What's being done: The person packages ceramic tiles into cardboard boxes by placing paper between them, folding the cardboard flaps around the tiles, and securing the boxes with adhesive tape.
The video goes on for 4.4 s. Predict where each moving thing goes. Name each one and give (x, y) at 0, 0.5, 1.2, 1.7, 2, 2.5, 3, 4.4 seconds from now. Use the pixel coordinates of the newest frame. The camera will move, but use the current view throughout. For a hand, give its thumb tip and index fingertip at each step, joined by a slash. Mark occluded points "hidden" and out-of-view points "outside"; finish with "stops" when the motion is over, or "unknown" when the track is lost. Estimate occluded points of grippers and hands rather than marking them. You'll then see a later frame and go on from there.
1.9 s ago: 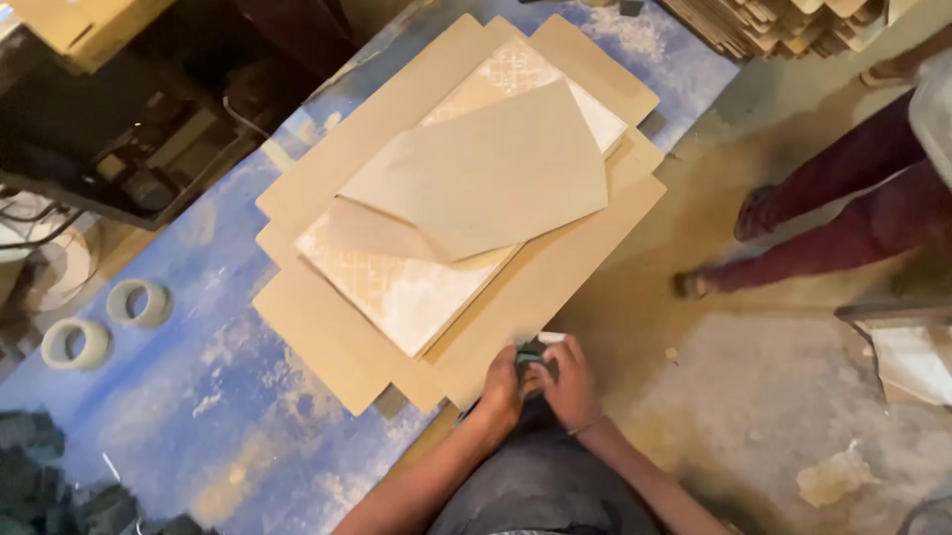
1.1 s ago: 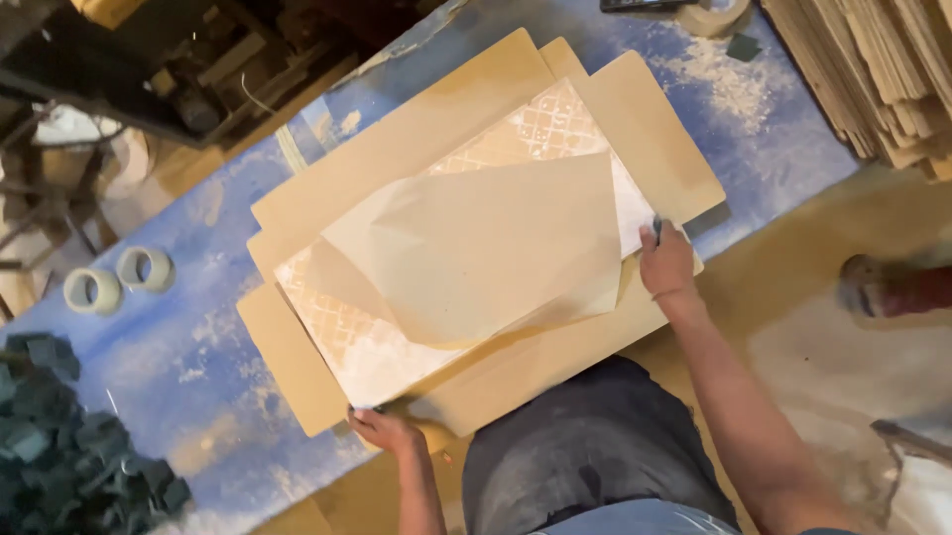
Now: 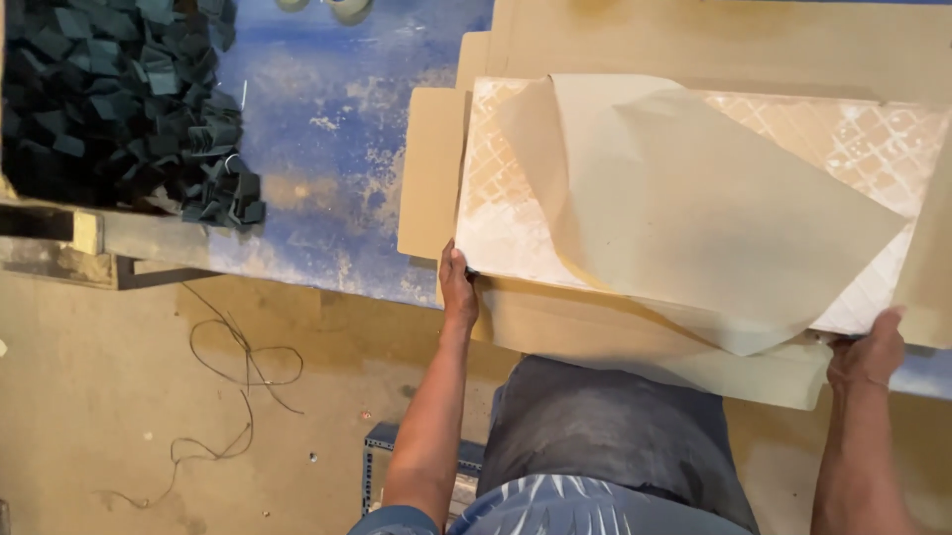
die-cut cardboard box with yellow outside: (692, 205) (692, 205) (692, 205) (692, 205) (670, 209) (670, 199) (676, 196) (716, 203)
dark green plastic corner protector: (466, 270) (447, 256) (451, 255) (484, 267) (489, 263) (481, 260) (481, 260) hidden
dark green plastic corner protector: (848, 339) (858, 325) (851, 328) (901, 305) (894, 310) (875, 305) (875, 305) hidden
left hand: (456, 249)/(459, 236) (450, 244)/(443, 244) (444, 247)/(443, 239) (480, 261)/(463, 259) (482, 259)/(421, 255) (480, 256)/(423, 252) (475, 258)/(418, 259) (491, 277)/(480, 240)
right hand: (902, 304)/(878, 286) (870, 305)/(873, 312) (858, 321)/(868, 325) (898, 303)/(950, 305) (882, 296)/(900, 301) (882, 303)/(910, 308) (881, 299)/(901, 305) (869, 343)/(886, 294)

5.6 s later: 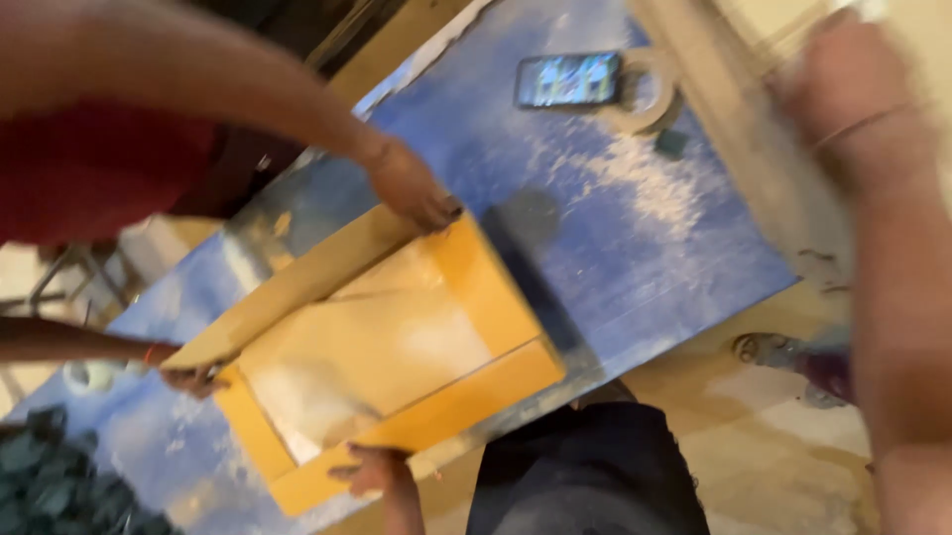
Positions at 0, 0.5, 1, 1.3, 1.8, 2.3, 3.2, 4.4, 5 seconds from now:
die-cut cardboard box with yellow outside: (379, 357) (426, 345) (351, 389) hidden hidden hidden hidden hidden hidden
die-cut cardboard box with yellow outside: (900, 59) (624, 208) (371, 345) (228, 422) (400, 332) (431, 359) (363, 382) stops
left hand: (344, 446)/(330, 473) (401, 440)/(370, 444) (353, 458)/(336, 429) outside (395, 470)/(384, 416) (287, 306)/(247, 271) (183, 505)/(175, 493) (91, 458)/(93, 452) outside
right hand: (758, 106)/(850, 42) outside unknown

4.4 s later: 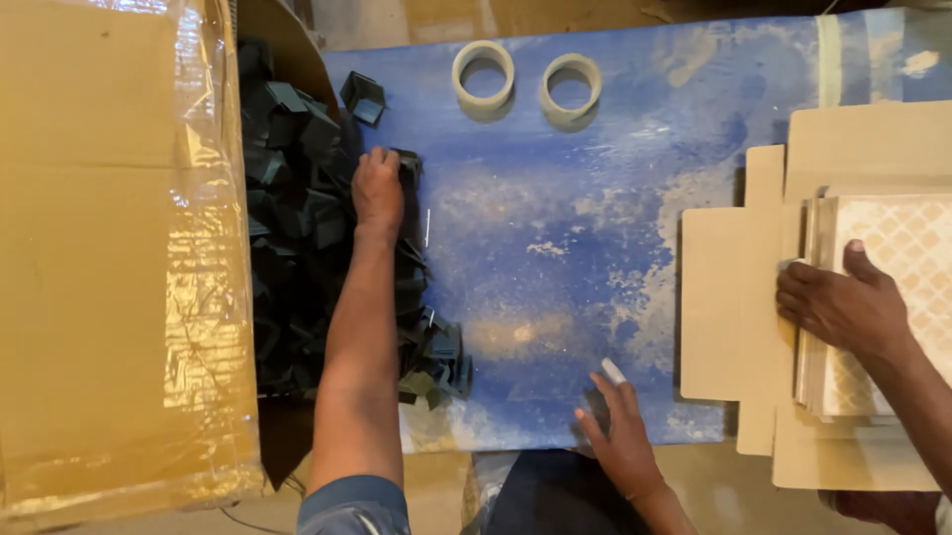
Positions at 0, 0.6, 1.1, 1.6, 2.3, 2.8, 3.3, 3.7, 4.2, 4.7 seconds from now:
die-cut cardboard box with yellow outside: (840, 297) (840, 297) (840, 297) (840, 297) (840, 297) (840, 297) (840, 297) (840, 297) (840, 297) outside
dark green plastic corner protector: hidden (658, 465) (747, 534) (727, 428) (635, 382) (649, 398) (644, 387) (686, 389) (677, 386) (669, 380)
dark green plastic corner protector: hidden (670, 456) (749, 525) (825, 481) outside outside outside outside outside outside
left hand: (392, 166)/(398, 160) (642, 449)/(634, 447) (743, 499)/(750, 500) (744, 431)/(731, 420) (632, 370)/(625, 374) (649, 394)/(639, 380) (647, 383)/(626, 363) (687, 380)/(665, 357) (682, 381)/(666, 363) (654, 378)/(603, 375)
right hand: (579, 411)/(594, 374) (694, 462)/(702, 458) outside (850, 488)/(852, 476) outside outside outside outside outside outside

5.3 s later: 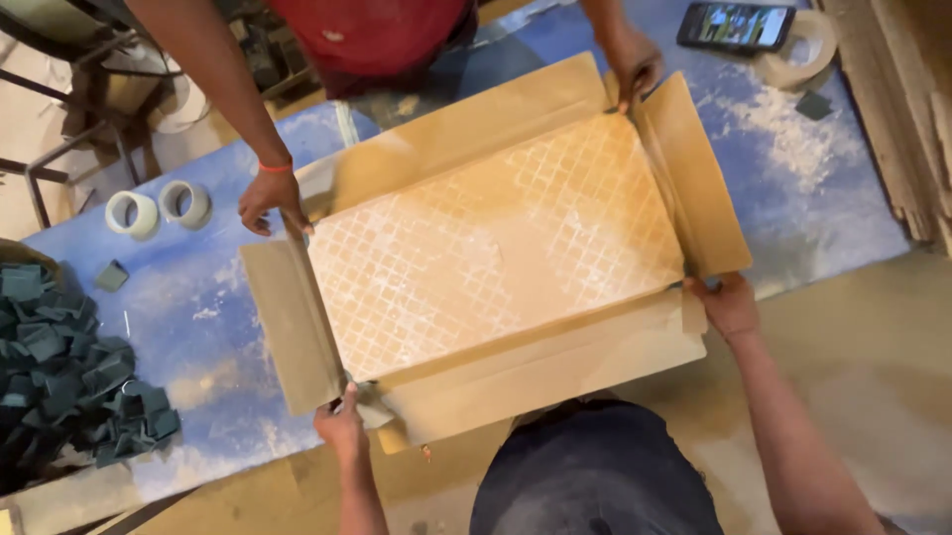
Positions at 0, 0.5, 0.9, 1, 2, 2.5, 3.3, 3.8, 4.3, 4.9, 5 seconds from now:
die-cut cardboard box with yellow outside: (498, 253) (493, 255) (493, 256) (494, 250) (463, 252) (494, 241) hidden hidden hidden hidden hidden
die-cut cardboard box with yellow outside: hidden hidden hidden hidden outside (784, 139) (420, 214) (482, 239) (473, 276) (444, 237) (444, 237)
left hand: (352, 385)/(339, 386) (372, 397)/(355, 360) (360, 405)/(345, 370) (350, 404)/(343, 371) (438, 310)/(402, 350) (462, 313)/(420, 344) outside (425, 355)/(421, 304) (338, 223)/(344, 204) (230, 327)/(226, 300) (165, 338)/(157, 321)
right hand: (685, 286)/(708, 283) (671, 309)/(669, 255) (690, 291)/(684, 248) (693, 292)/(681, 248) (913, 46)/outside unknown

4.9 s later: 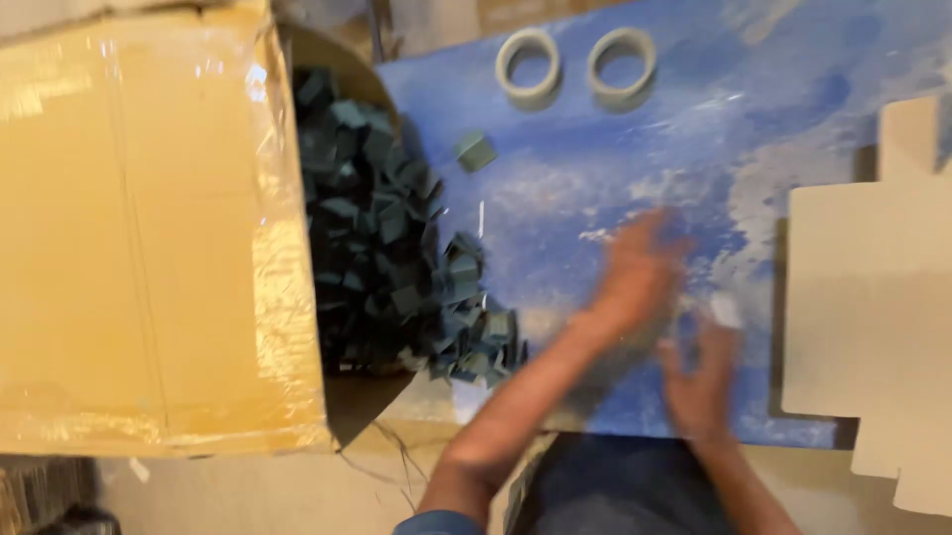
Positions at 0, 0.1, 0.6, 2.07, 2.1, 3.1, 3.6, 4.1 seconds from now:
dark green plastic corner protector: (474, 152) (474, 152) (434, 169) (614, 503) (619, 517) (811, 400) (811, 361) (847, 377)
left hand: (688, 271)/(693, 232) (551, 245)/(549, 219) (458, 188)/(457, 160) (580, 471)/(632, 450) (584, 487)/(635, 463) (748, 350)/(713, 309) (705, 319)/(688, 310) (719, 337)/(699, 317)
right hand: (670, 343)/(704, 314) (583, 351)/(599, 315) (548, 374)/(556, 336) outside outside outside outside outside

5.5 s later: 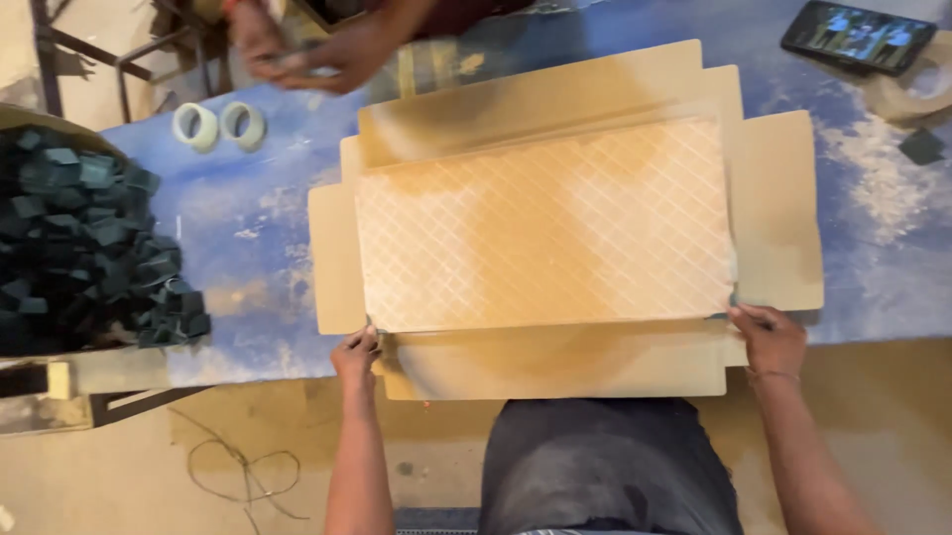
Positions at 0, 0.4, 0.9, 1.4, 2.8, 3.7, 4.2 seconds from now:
die-cut cardboard box with yellow outside: (553, 230) (553, 230) (528, 233) (520, 229) (627, 174) (606, 181) (605, 207)
dark green plastic corner protector: (727, 308) (723, 313) (717, 288) (717, 288) hidden hidden hidden
left hand: (371, 327)/(367, 330) (359, 330)/(317, 325) (374, 325)/(324, 328) (387, 317)/(333, 330) (344, 328)/(385, 318) (495, 269)/(456, 304) (494, 280)/(452, 296)
right hand: (728, 312)/(738, 308) (729, 316)/(782, 299) (735, 292)/(796, 280) (752, 267)/(805, 267) (766, 320)/(731, 266) unknown

